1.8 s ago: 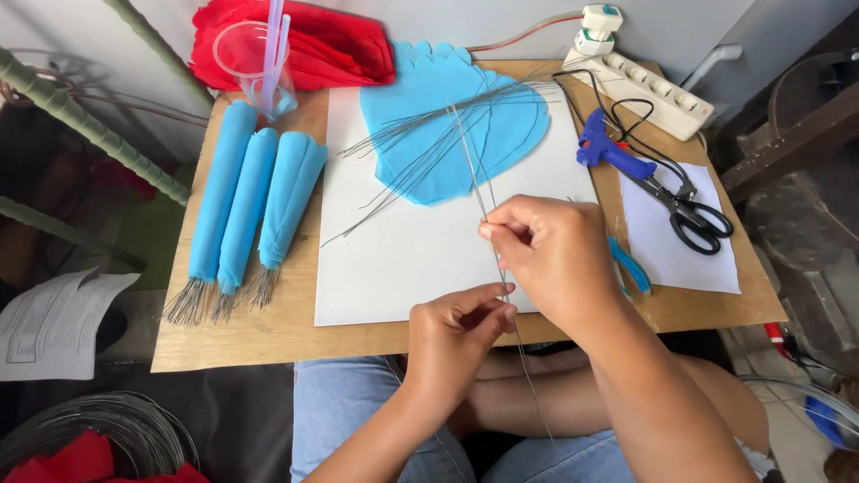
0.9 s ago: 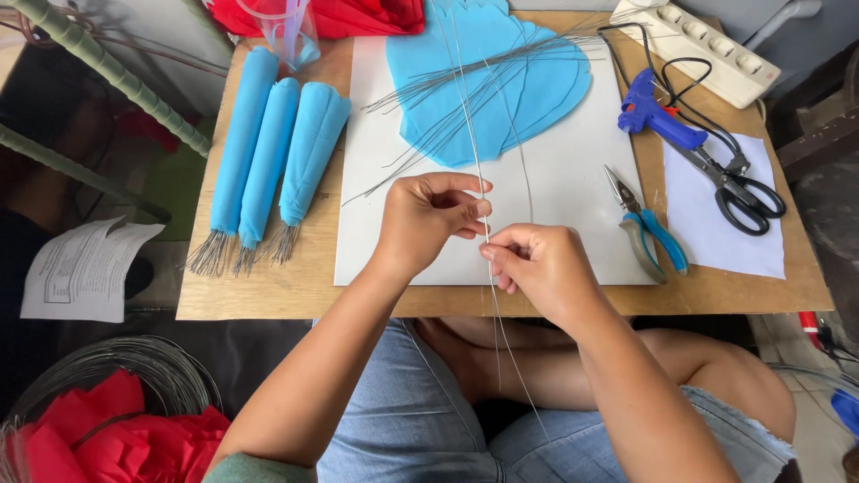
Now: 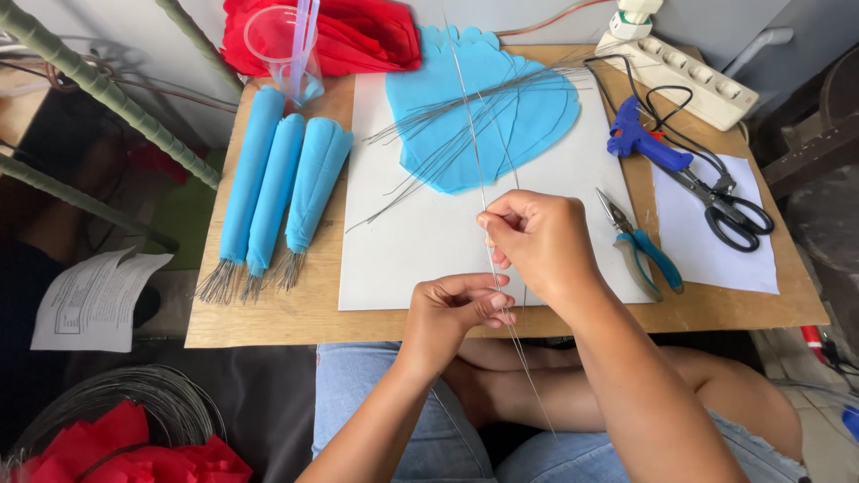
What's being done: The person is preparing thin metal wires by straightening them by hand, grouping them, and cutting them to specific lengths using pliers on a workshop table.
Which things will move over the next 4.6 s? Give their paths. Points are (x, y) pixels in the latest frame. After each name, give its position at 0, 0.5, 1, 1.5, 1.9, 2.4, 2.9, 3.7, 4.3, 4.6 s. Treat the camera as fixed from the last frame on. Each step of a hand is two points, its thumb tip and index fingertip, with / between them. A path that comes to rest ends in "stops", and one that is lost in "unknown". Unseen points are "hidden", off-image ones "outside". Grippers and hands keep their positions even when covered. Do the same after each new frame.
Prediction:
blue-handled needle-nose pliers: (634, 241) (634, 241) (634, 241) (634, 241) (634, 241) (634, 241) (634, 241) (634, 241) (658, 236) (592, 384)
few long wire strands: (489, 241) (485, 240) (480, 241) (382, 338) (373, 361) (350, 366) (511, 352) (512, 359) (506, 347) (514, 351)
left hand: (509, 299)/(507, 282) (501, 287)/(498, 278) (499, 264)/(495, 257) (496, 390)/(480, 420) (472, 343)/(478, 346) (460, 332)/(465, 338) (496, 357)/(519, 356) (502, 360)/(511, 366) (496, 353)/(506, 360) (506, 353)/(516, 360)
right hand: (493, 223)/(483, 228) (487, 218)/(474, 219) (505, 322)/(507, 320) (510, 323)/(515, 337) (495, 344)/(494, 354) (541, 338)/(521, 344) (552, 341)/(538, 349) (530, 341)/(530, 342) (662, 267)/(677, 270) (625, 398)/(524, 363)

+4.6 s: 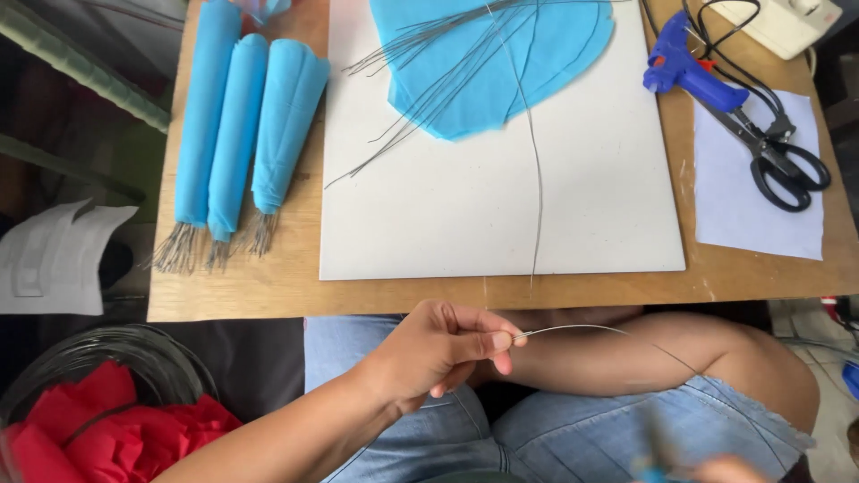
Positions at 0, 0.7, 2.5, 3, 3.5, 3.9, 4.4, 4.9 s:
blue-handled needle-nose pliers: (658, 463) (550, 358) (531, 346) (525, 342) (550, 370) (539, 356) (554, 361) (584, 402)
few long wire strands: (521, 334) (515, 326) outside (387, 452) (376, 391) (386, 399) (531, 361) (574, 422)
left hand: (511, 337)/(522, 344) (507, 324)/(522, 331) (585, 413)/(583, 412) unknown
right hand: (704, 480)/(535, 361) (562, 394)/(539, 393) (523, 346)/(506, 351) (504, 336)/(501, 338) (516, 372)/(534, 373) (506, 358)/(512, 336) (525, 368)/(524, 348) (547, 406)/(550, 395)

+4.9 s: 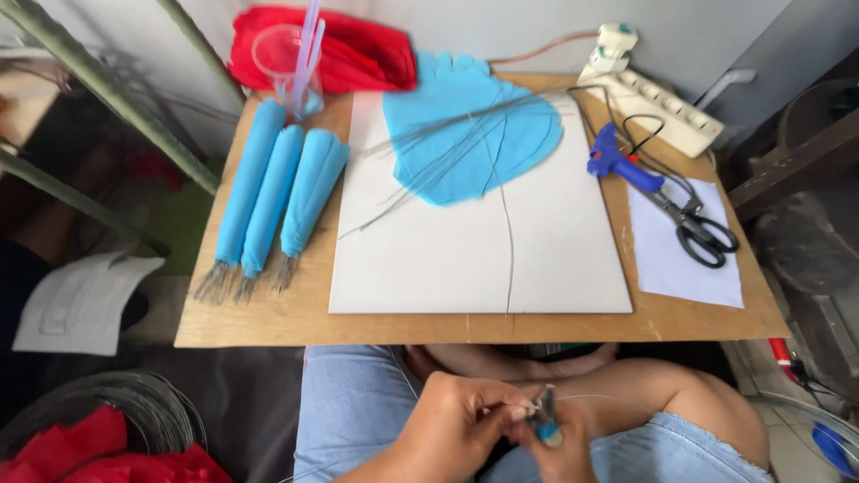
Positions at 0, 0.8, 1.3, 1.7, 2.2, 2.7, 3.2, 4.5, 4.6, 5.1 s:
blue-handled needle-nose pliers: (545, 420) (670, 310) (616, 217) (605, 192) stops
few long wire strands: (523, 404) (520, 261) (518, 202) (518, 202) (511, 199) hidden hidden hidden hidden hidden
bundle of cut wires: (463, 123) (463, 123) (463, 123) (463, 123) (463, 123) (463, 123) (463, 123) (498, 139) (493, 139) (493, 134)
left hand: (525, 407)/(533, 410) (558, 389)/(598, 387) (520, 281)/(540, 279) (404, 143)/(411, 124) (386, 137)/(394, 124) (395, 145)/(403, 133) (408, 170)/(412, 159) (415, 178)/(409, 171) stops
right hand: (514, 423)/(518, 417) (620, 286)/(618, 315) (607, 245)/(651, 241) unknown

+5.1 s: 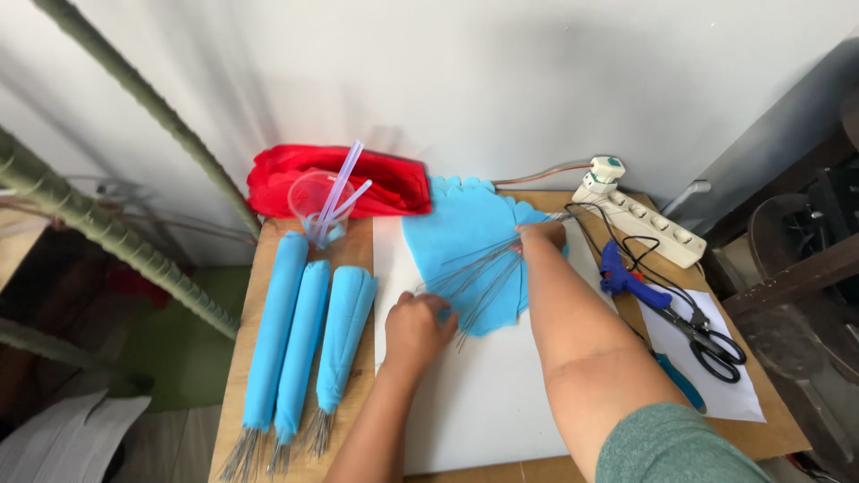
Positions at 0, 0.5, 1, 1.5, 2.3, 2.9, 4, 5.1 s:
bundle of cut wires: (507, 248) (528, 262) (623, 292) (690, 128) (568, 177) (576, 153) (547, 185) (537, 212)
left hand: (454, 313)/(447, 309) (429, 274)/(430, 261) (445, 276)/(459, 271) (484, 338)/(496, 329) (475, 299)/(480, 292) (443, 281)/(441, 271) (436, 293)/(438, 279) (451, 311)/(445, 294)
right hand: (517, 231)/(524, 235) (556, 236)/(551, 236) (656, 237)/(649, 272) (730, 42)/(697, 124) (551, 134)/(561, 191) (554, 102)/(579, 163) (521, 147)/(535, 197) (508, 203)/(507, 247)

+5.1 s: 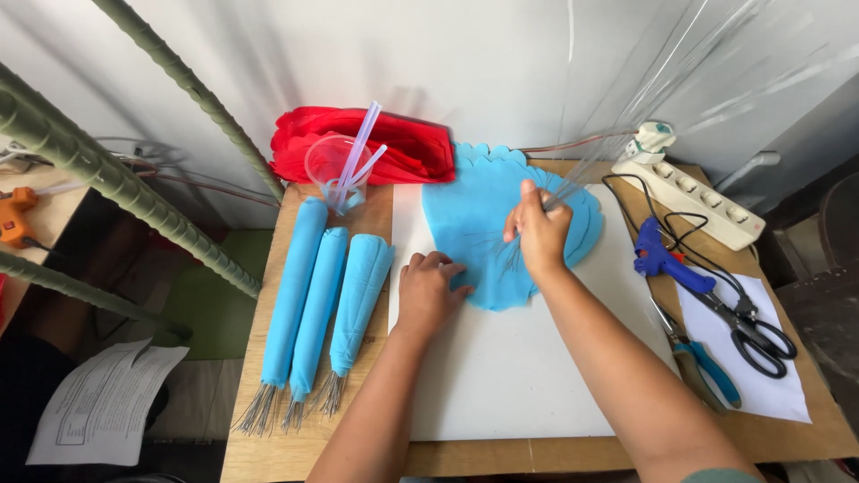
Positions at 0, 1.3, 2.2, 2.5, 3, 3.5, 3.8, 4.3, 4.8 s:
bundle of cut wires: (564, 188) (525, 311) (537, 335) (530, 331) (524, 338) (509, 337) (488, 332) (484, 339) (505, 338)
single thin wire: hidden hidden hidden hidden hidden (544, 301) (573, 330) (595, 288) (565, 298)
left hand: (466, 288)/(460, 270) (498, 279)/(497, 255) (544, 336)/(555, 329) (537, 347)/(546, 350) (525, 355)/(538, 357) (512, 350)/(525, 354) (492, 342)/(503, 348) (487, 355)/(497, 361) (509, 358)/(520, 365)
right hand: (530, 177)/(526, 225) (509, 340)/(526, 370) (555, 434)/(558, 470) (562, 436)/(549, 436) (531, 334)/(529, 340) (527, 342)/(526, 341) (566, 330)/(565, 329) (579, 279)/(578, 276) (541, 327)/(536, 317)

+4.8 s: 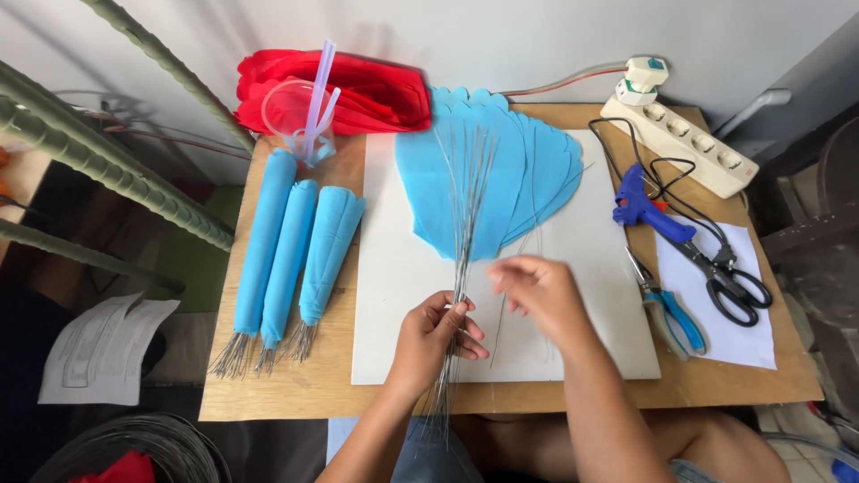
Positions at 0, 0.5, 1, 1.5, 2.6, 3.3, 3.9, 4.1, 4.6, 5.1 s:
bundle of cut wires: (459, 284) (466, 292) (475, 306) (458, 298) (515, 275) (519, 270) (496, 297) (505, 293) (460, 313) (495, 312)
left hand: (461, 304)/(473, 310) (469, 308)/(482, 320) (476, 321)/(485, 332) (461, 315)/(473, 324) (520, 295)/(523, 310) (523, 292)/(531, 305) (506, 312)/(513, 318) (508, 318)/(515, 323) (469, 337)/(472, 348) (502, 331)/(508, 340)
right hand: (495, 274)/(494, 265) (479, 302)/(478, 305) (491, 305)/(490, 308) (552, 260)/(557, 261) (588, 267)/(588, 277) (530, 273)/(526, 275) (531, 292)/(533, 294) (517, 300)/(517, 297) (572, 276)/(582, 273) (503, 319)/(503, 316)

